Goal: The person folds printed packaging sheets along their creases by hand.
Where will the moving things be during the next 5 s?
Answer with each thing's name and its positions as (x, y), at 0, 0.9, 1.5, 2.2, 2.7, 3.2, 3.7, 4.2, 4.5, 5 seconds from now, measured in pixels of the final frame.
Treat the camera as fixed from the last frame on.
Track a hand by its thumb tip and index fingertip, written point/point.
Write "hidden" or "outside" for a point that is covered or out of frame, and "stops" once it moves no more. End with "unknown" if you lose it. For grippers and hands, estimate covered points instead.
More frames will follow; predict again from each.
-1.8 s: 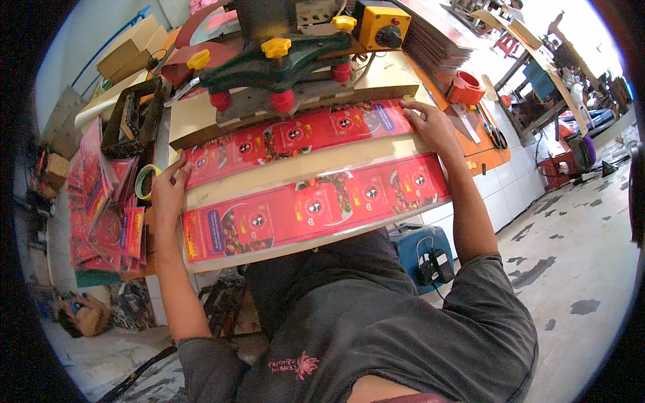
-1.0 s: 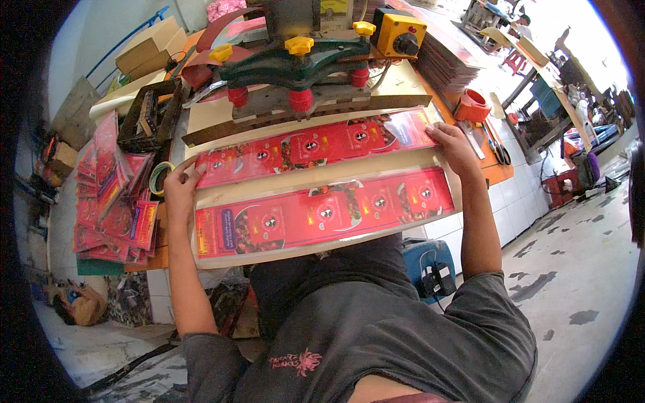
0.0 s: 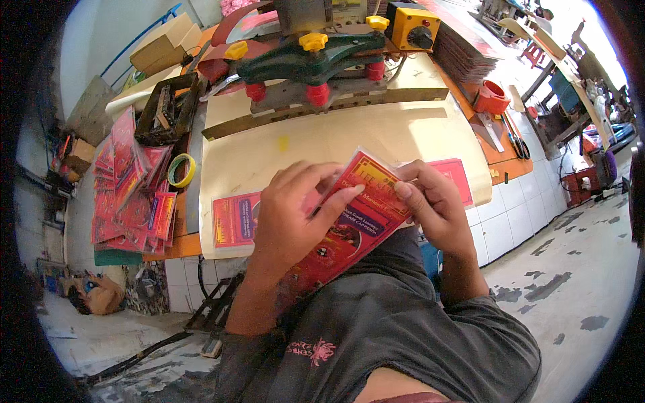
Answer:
long red printed packaging sheet: (312, 257) (307, 257) (448, 210) (412, 169) (275, 172) (217, 210) (196, 194) (203, 188) (205, 189) (189, 185)
left hand: (349, 191)/(340, 171) (287, 162)/(280, 153) (106, 257)/(105, 261) (156, 250)/(153, 237) (238, 238)/(241, 200) (186, 223)/(190, 202) (182, 204)/(184, 186) (199, 192)/(202, 177) (203, 193)/(205, 178) (188, 193)/(188, 177)
right hand: (402, 186)/(393, 186) (403, 200)/(397, 189) (565, 159)/(557, 146) (536, 151)/(530, 145) (446, 172)/(436, 167) (370, 216)/(362, 229) (348, 256)/(332, 246) (345, 263)/(329, 262) (341, 265)/(326, 262) (335, 238)/(327, 244)

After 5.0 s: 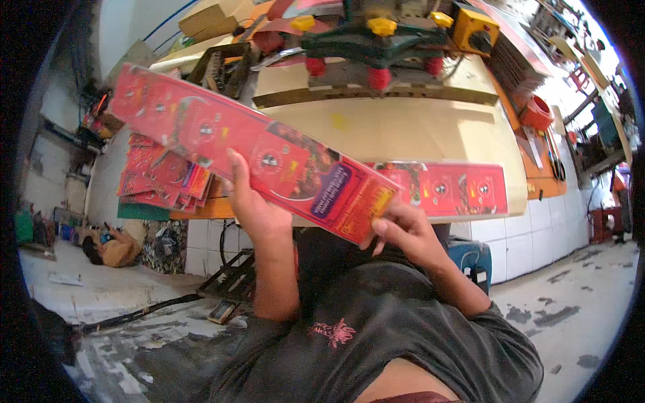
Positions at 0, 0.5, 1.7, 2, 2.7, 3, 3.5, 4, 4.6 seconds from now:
long red printed packaging sheet: (239, 145) (245, 146) (336, 125) (365, 125) (400, 152) (398, 145) (395, 148) (399, 154) (401, 149)
left hand: (236, 152)/(237, 139) (234, 152)/(234, 138) (262, 143)/(280, 149) (237, 150)/(250, 144) (258, 184)/(257, 183) (257, 173)/(257, 171) (261, 176)/(261, 172) (261, 175)/(250, 162) (262, 178)/(246, 160)
right hand: (377, 221)/(367, 226) (384, 214)/(385, 228) (502, 168)/(487, 161) (527, 147)/(513, 143) (515, 135)/(508, 136) (518, 133)/(511, 131) (522, 135)/(515, 131) (521, 135)/(516, 123) (521, 136)/(515, 124)

